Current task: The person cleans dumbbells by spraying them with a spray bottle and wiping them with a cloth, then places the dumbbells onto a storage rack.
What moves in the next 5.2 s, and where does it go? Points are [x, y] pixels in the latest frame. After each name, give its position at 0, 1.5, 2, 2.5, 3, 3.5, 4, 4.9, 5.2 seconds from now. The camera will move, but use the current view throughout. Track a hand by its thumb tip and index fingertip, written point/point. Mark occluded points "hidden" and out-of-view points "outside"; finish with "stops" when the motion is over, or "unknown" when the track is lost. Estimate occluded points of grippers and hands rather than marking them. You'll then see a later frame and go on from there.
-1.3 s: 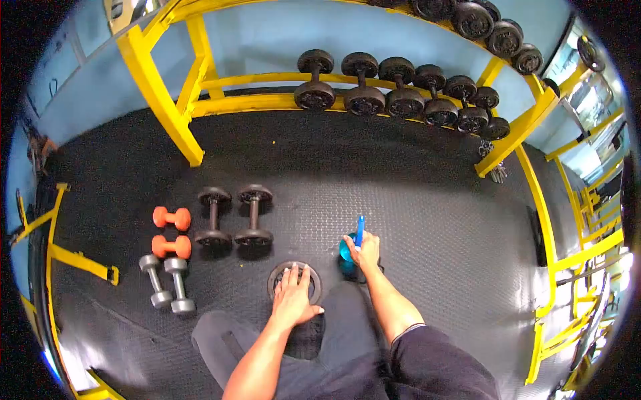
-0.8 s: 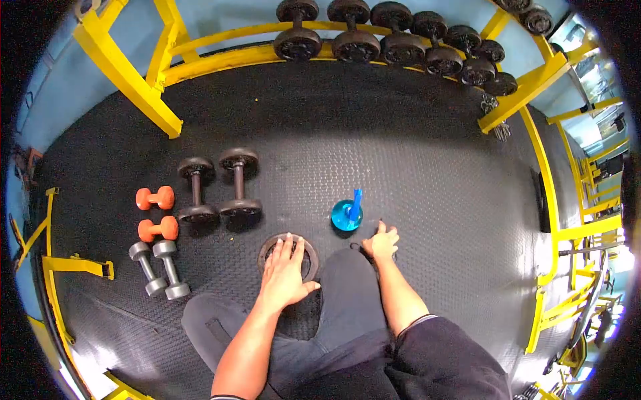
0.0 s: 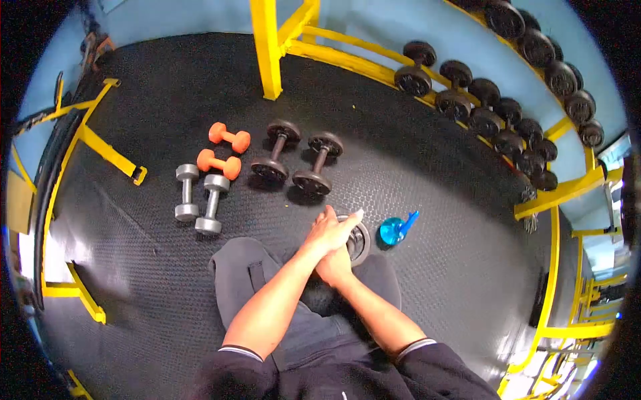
black plate dumbbell: [348, 243] [348, 243] [348, 243] [348, 243] [348, 243] [342, 252] [306, 257] [305, 250] [311, 252]
grey and blue cloth: hidden [354, 265] [346, 203] [319, 238] [349, 266] [400, 266] [307, 256] [327, 226] [328, 245]
left hand: [358, 212]/[323, 209] [375, 226]/[342, 211] [383, 213]/[352, 198] [374, 197]/[342, 184] [360, 191]/[331, 181] [357, 221]/[345, 224] [289, 231]/[287, 239] [299, 221]/[296, 229] [308, 224]/[304, 228]
right hand: [319, 249]/[314, 232] [368, 248]/[361, 249] [368, 211]/[358, 214] [319, 234]/[326, 230] [362, 288]/[359, 283] [419, 265]/[421, 260] [305, 265]/[301, 256] [337, 235]/[333, 228] [312, 242]/[311, 243]

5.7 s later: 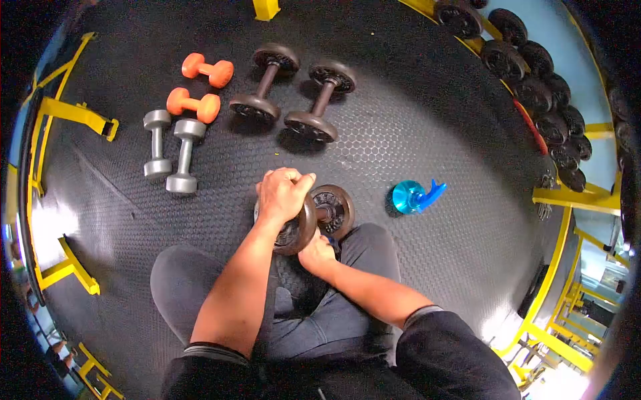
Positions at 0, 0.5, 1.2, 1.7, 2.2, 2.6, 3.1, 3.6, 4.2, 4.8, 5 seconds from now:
blue spray bottle: [410, 197] [410, 197] [410, 197] [410, 197] [410, 197] [410, 197] [410, 253] [386, 278] [396, 191] [401, 207] [401, 207]
black plate dumbbell: [309, 217] [286, 213] [334, 194] [326, 208] stops
grey and blue cloth: [327, 243] [309, 239] [304, 201] [332, 207] [378, 218] [356, 200] [331, 174] [329, 197] [345, 198] [338, 209] [336, 212]
left hand: [306, 177]/[297, 187] [266, 178]/[263, 177] [301, 167]/[303, 160] [320, 180]/[312, 176] [386, 223]/[387, 187] [359, 207]/[352, 183] [331, 185]/[321, 158] [318, 211]/[316, 179] [346, 211]/[337, 179] [345, 157]/[290, 127] [322, 154]/[276, 124]
right hand: [302, 248]/[305, 243] [318, 236]/[316, 233] [318, 189]/[319, 175] [340, 205]/[344, 193] [416, 240]/[415, 207] [409, 213]/[445, 197] [404, 247]/[398, 208] [373, 274]/[359, 244] [391, 191]/[422, 176] [303, 216]/[321, 182] [325, 240]/[334, 213]

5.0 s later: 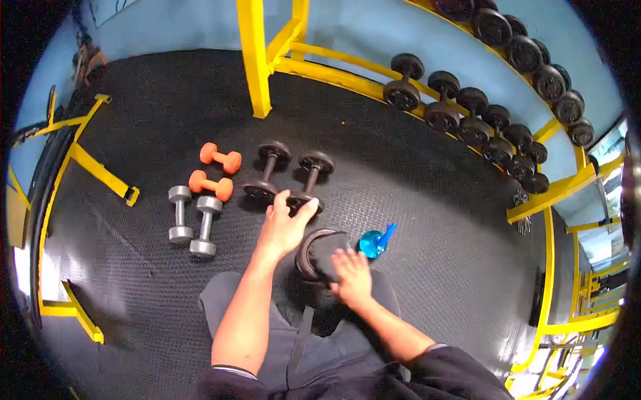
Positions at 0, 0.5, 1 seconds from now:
grey and blue cloth: [329, 254] [325, 262] [322, 269]
left hand: [314, 204]/[285, 193] [296, 194]/[268, 185] [289, 190]/[265, 184]
right hand: [323, 277]/[327, 255] [296, 240]/[296, 233] [332, 297]/[325, 285]

